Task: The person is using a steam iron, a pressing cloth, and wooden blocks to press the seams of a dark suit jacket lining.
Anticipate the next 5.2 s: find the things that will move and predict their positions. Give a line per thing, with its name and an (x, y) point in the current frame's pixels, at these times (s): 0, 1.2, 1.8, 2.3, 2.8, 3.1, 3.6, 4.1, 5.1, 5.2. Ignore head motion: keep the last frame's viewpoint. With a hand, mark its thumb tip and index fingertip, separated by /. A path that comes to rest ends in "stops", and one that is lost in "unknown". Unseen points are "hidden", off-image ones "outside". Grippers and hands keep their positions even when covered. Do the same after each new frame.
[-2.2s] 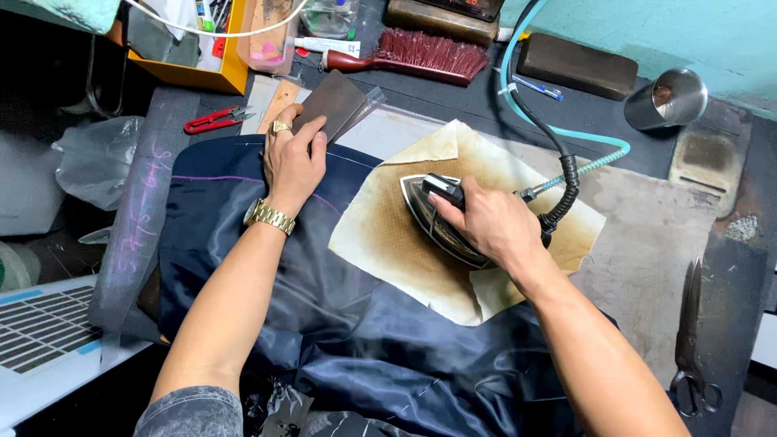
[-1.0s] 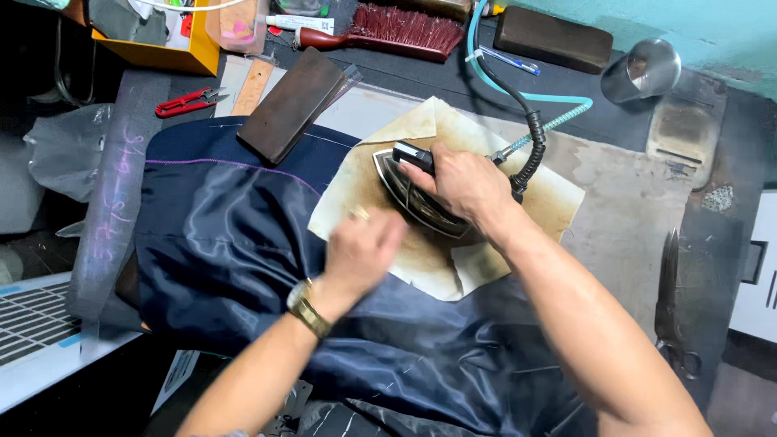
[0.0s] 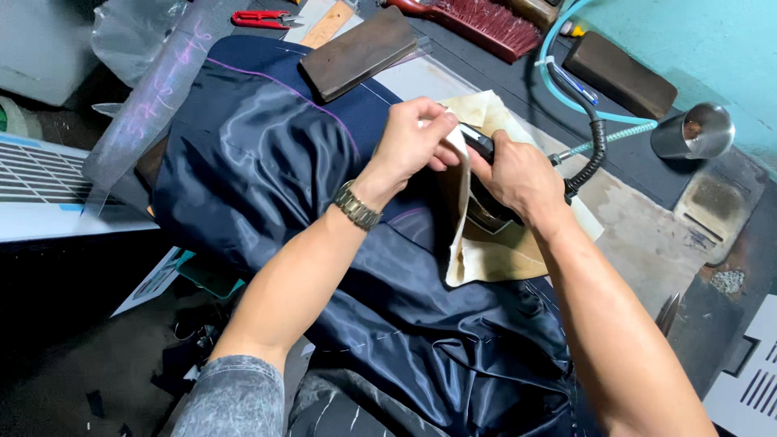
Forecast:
steam iron: (492, 188) (460, 162) (467, 177) (483, 188) (486, 192) (463, 164) (460, 155) (468, 163) stops
scorched cream pressing cloth: (500, 200) (465, 186) (477, 194) (484, 197) (491, 207) (472, 190) stops
left hand: (454, 116)/(455, 121) (354, 184)/(354, 174) (410, 213)/(411, 216) (431, 105)/(426, 111) (440, 164)/(441, 165) (396, 81)/(399, 70) (356, 128)/(358, 122) (350, 175)/(345, 145) (342, 171)/(340, 155) (342, 170)/(340, 155)
right hand: (466, 152)/(498, 158) (440, 128)/(474, 139) (460, 159)/(496, 168) (476, 174)/(508, 182) (475, 171)/(507, 184) (451, 142)/(484, 157) (447, 131)/(479, 146) (456, 136)/(488, 150) stops

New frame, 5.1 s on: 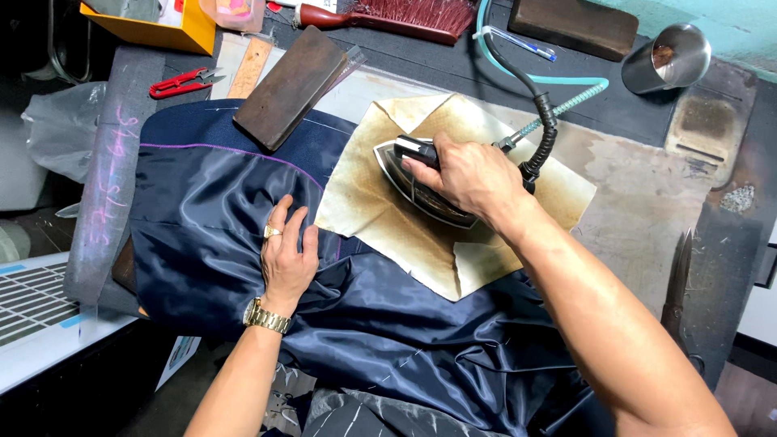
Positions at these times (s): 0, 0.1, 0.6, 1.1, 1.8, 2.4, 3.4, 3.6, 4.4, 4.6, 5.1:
steam iron: (437, 182) (439, 183) (440, 182) (440, 183) (441, 182) (571, 179) (672, 212) stops
scorched cream pressing cloth: (449, 194) (449, 194) (449, 194) (449, 194) (449, 194) (449, 194) (468, 178) (460, 188) (452, 188) (452, 188) (460, 183)
dark wooden block: (290, 89) (290, 89) (290, 89) (290, 89) (293, 84) (378, 122) (437, 179) stops
navy suit jacket with satin lining: (340, 277) (340, 277) (340, 277) (340, 277) (340, 277) (340, 277) (340, 277) (362, 271) (355, 285) (352, 284) (361, 284)
left hand: (312, 224)/(305, 209) (312, 224)/(305, 209) (312, 224)/(307, 210) (313, 224)/(308, 211) (326, 108)/(300, 66) (381, 162)/(408, 106) (483, 226)/(475, 228) (498, 251)/(506, 243) (515, 276)/(520, 261) (514, 275)/(519, 262) (459, 180)/(462, 174)
right hand: (411, 164)/(445, 163) (416, 166)/(450, 165) (413, 165)/(449, 164) (413, 162)/(449, 162) (415, 164)/(452, 166) (573, 144)/(598, 170) (588, 300)/(594, 279) (589, 324)/(592, 306) (578, 295)/(586, 308) stops

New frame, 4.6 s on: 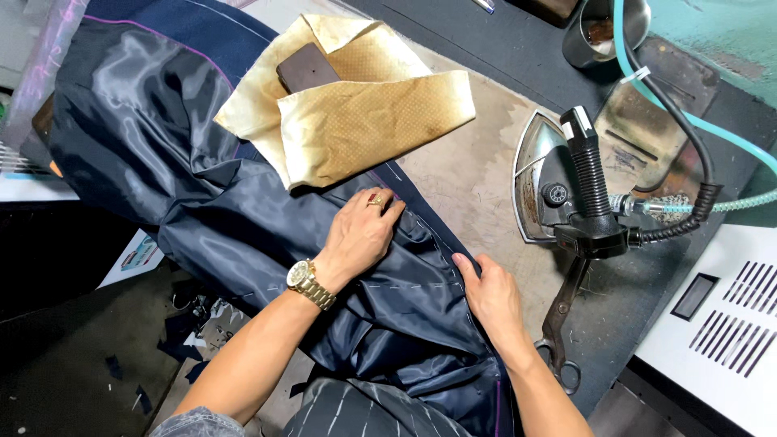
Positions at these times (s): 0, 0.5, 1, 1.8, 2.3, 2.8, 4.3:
scorched cream pressing cloth: (340, 103) (346, 100) (344, 96) (347, 117) (350, 133) stops
navy suit jacket with satin lining: (282, 218) (290, 221) (278, 218) (282, 230) (288, 228) (293, 230) (291, 233)
left hand: (392, 216)/(401, 205) (349, 98)/(352, 92) (380, 129)/(389, 102) (403, 177)/(416, 154) (407, 262)/(413, 246) (429, 252)/(426, 235) (449, 268)/(457, 257)
right hand: (459, 257)/(469, 279) (463, 258)/(469, 280) (467, 269)/(469, 287) (475, 270)/(489, 297) (473, 269)/(488, 296) (471, 271)/(485, 295) (477, 277)/(492, 277)

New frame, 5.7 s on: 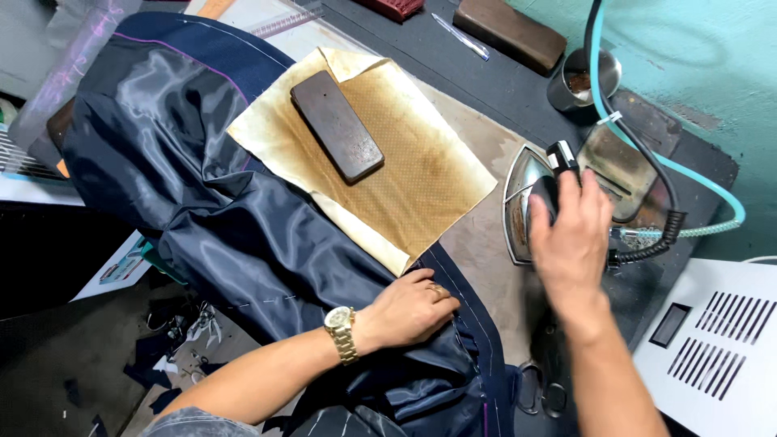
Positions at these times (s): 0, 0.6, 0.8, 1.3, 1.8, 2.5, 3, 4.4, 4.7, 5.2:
steam iron: (549, 209) (523, 221) (471, 213) (403, 204) (405, 201) (400, 192) (412, 203) (407, 197) (410, 199) (408, 193)
navy suit jacket with satin lining: (285, 237) (265, 232) (265, 232) (265, 232) (274, 235) (281, 236) (277, 238) stops
left hand: (453, 315)/(453, 304) (328, 142)/(372, 123) (327, 127)/(354, 115) (426, 311)/(433, 313) (485, 310)/(485, 314) (488, 320)/(473, 319) (485, 317)/(477, 318) (490, 316)/(478, 331) stops
right hand: (534, 201)/(564, 174) (523, 179)/(527, 202) (453, 178)/(468, 185) (363, 170)/(392, 177) (368, 168)/(392, 182) (362, 148)/(386, 170) (375, 172)/(407, 183) (377, 164)/(412, 173) (378, 169)/(410, 177) (377, 161)/(412, 167)

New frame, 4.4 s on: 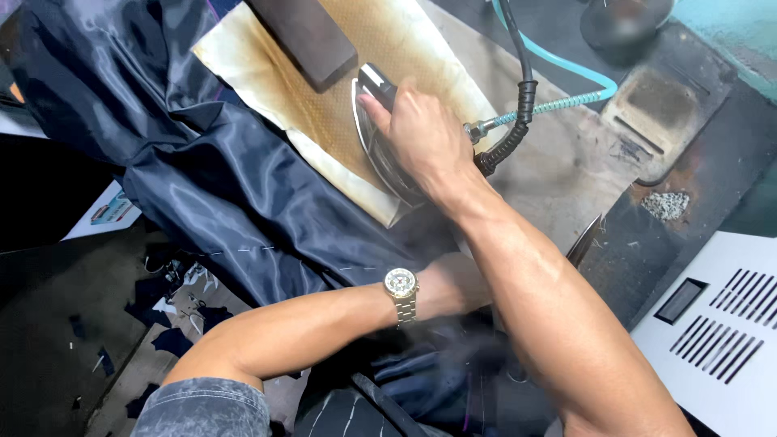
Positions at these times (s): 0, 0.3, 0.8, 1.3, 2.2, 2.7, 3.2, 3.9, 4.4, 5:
steam iron: (403, 143) (404, 145) (403, 139) (402, 136) (403, 141) (384, 131) (382, 131) (392, 142) (394, 144) (383, 132)
right hand: (363, 95)/(407, 111) (363, 101)/(404, 116) (362, 91)/(407, 103) (361, 89)/(408, 103) (364, 96)/(410, 110) (335, 92)/(389, 99) (333, 82)/(384, 99) (348, 100)/(398, 108) (351, 99)/(399, 112) (333, 85)/(384, 101)

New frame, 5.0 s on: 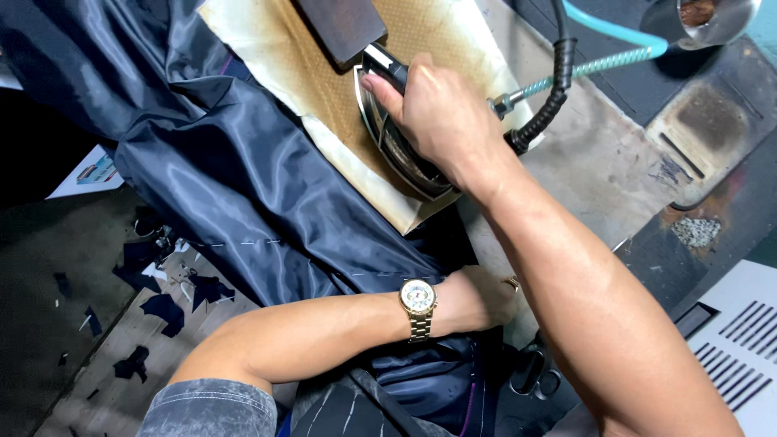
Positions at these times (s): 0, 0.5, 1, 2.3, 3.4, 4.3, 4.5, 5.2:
steam iron: (415, 134) (428, 146) (423, 139) (445, 131) (569, 149) stops
dark wooden block: (339, 21) (339, 21) (339, 21) (339, 21) (339, 21) (343, 29) stops
dark wooden block: hidden hidden hidden outside (437, 152) (430, 136) stops
navy suit jacket with satin lining: (255, 174) (271, 152) stops
left hand: (492, 297)/(483, 319) (423, 263)/(420, 270) (298, 36)/outside outside (412, 153)/(445, 160) (329, 58)/(381, 44) (333, 67)/(383, 57) (336, 69)/(385, 55)
right hand: (366, 76)/(420, 97) (388, 96)/(433, 116) (389, 96)/(438, 120) (410, 79)/(463, 105) (570, 86)/(602, 130) (380, 125)/(410, 99) stops

